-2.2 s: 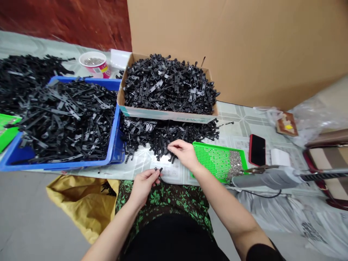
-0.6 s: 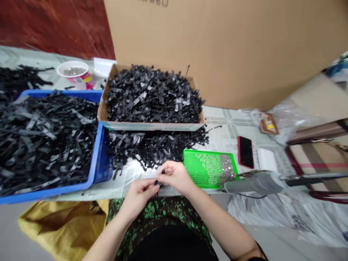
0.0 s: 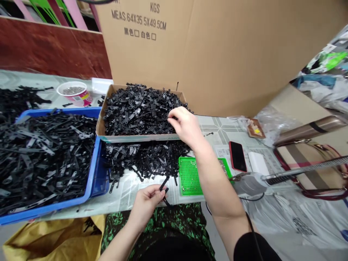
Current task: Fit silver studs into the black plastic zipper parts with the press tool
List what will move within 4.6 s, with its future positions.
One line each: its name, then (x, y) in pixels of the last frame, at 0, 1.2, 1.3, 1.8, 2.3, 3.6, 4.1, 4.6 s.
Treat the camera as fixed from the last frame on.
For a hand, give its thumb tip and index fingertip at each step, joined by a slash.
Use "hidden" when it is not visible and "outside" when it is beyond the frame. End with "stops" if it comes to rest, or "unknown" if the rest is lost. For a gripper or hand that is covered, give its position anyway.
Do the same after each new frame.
grey electric driver tool: (249, 186) (249, 186) (249, 186) (249, 186) (249, 186) (246, 177) (250, 187) (249, 182)
black plastic link assembly: (164, 188) (174, 188) (174, 188) (177, 194) (179, 195) (199, 198) stops
left hand: (169, 191)/(168, 188) (178, 193)/(178, 190) (179, 194)/(178, 192) (181, 204)/(180, 199) (183, 201)/(183, 199) (203, 195)/(201, 197) (203, 194)/(201, 200) (200, 193)/(201, 199)
right hand: (170, 119)/(167, 119) (178, 188)/(170, 178) (177, 188)/(170, 178) (177, 195)/(169, 183) (178, 194)/(172, 182) (237, 182)/(223, 170) (233, 184)/(228, 176) (235, 186)/(220, 174)

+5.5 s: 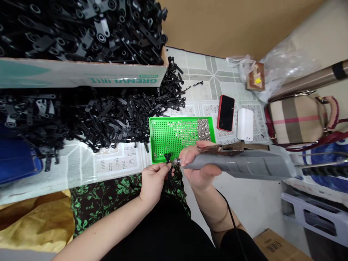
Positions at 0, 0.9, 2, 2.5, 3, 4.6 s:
grey electric driver tool: (242, 162) hidden (247, 156) (252, 158) (248, 161) (250, 183)

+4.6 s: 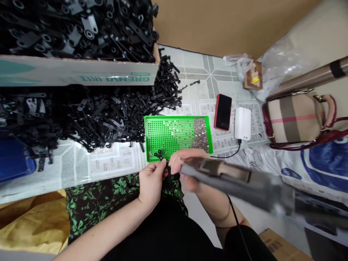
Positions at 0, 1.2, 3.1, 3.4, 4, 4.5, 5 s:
grey electric driver tool: (239, 183) (252, 157) (222, 170) (236, 160) (238, 147) (241, 163) (236, 152)
black plastic link assembly: (164, 162) (166, 161) (164, 160) (165, 160) (166, 157) (164, 155) (164, 155)
left hand: (168, 158)/(167, 167) (168, 162)/(168, 169) (166, 162)/(164, 174) (167, 162)/(166, 171) (173, 165)/(167, 164) (172, 164)/(167, 166) (169, 162)/(168, 169)
right hand: (203, 182)/(190, 149) (232, 157)/(221, 138) (171, 176)/(172, 154) (201, 172)/(191, 146) (213, 147)/(207, 136) (218, 162)/(216, 146) (208, 158)/(196, 143)

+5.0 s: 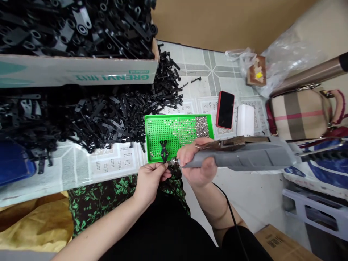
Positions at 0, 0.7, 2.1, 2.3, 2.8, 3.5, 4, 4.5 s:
grey electric driver tool: (242, 154) (235, 183) (227, 158) stops
black plastic link assembly: hidden hidden hidden hidden hidden (45, 183) (51, 184) (93, 176)
right hand: (212, 160)/(198, 144) (174, 177)/(175, 158) (170, 190)/(178, 181) outside (22, 168)/(32, 163) (49, 190)/(47, 190) (65, 189)/(55, 184) (106, 134)/(106, 135)

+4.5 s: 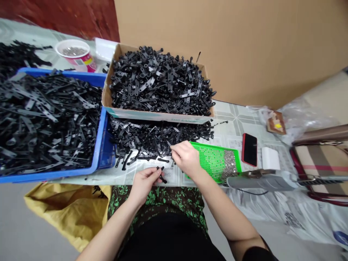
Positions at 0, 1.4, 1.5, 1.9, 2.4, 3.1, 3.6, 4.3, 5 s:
black plastic link assembly: (162, 174) (164, 174) (165, 174) (166, 168) (167, 169) (170, 174) (175, 173) (181, 177) (188, 185)
left hand: (164, 169)/(163, 175) (167, 177)/(166, 173) (169, 177)/(167, 175) (170, 171)/(166, 167) (172, 171)/(168, 165) (175, 176)/(175, 172) (179, 178)/(175, 173) (185, 182)/(183, 174) (194, 191)/(191, 182)
right hand: (171, 148)/(168, 149) (167, 172)/(165, 171) (168, 161)/(165, 156) (181, 90)/(180, 95) (169, 163)/(170, 159) (175, 176)/(171, 176) (186, 168)/(178, 163) (182, 174)/(177, 171) (187, 173)/(182, 170)

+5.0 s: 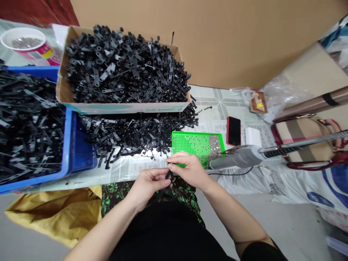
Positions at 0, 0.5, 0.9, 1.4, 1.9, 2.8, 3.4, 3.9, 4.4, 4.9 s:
grey electric driver tool: (239, 159) (239, 159) (251, 147) (244, 150) (248, 155) (253, 154) (246, 163) (263, 155) (249, 151) (244, 156)
black plastic link assembly: (169, 175) (187, 174) (192, 170) (193, 171) (192, 170) (192, 169) (192, 168) stops
left hand: (174, 180)/(173, 171) (191, 177)/(188, 178) (197, 168)/(193, 171) (198, 167)/(194, 170) (197, 168)/(193, 170) (195, 166)/(194, 174) (195, 166)/(192, 175) (194, 163)/(192, 168) stops
right hand: (168, 163)/(163, 161) (228, 169)/(229, 164) (228, 154)/(221, 144) (226, 152)/(217, 141) (228, 156)/(223, 146) (236, 161)/(224, 147) (218, 169)/(213, 153) (235, 159)/(226, 143) (228, 153)/(224, 144) (220, 152)/(220, 148)

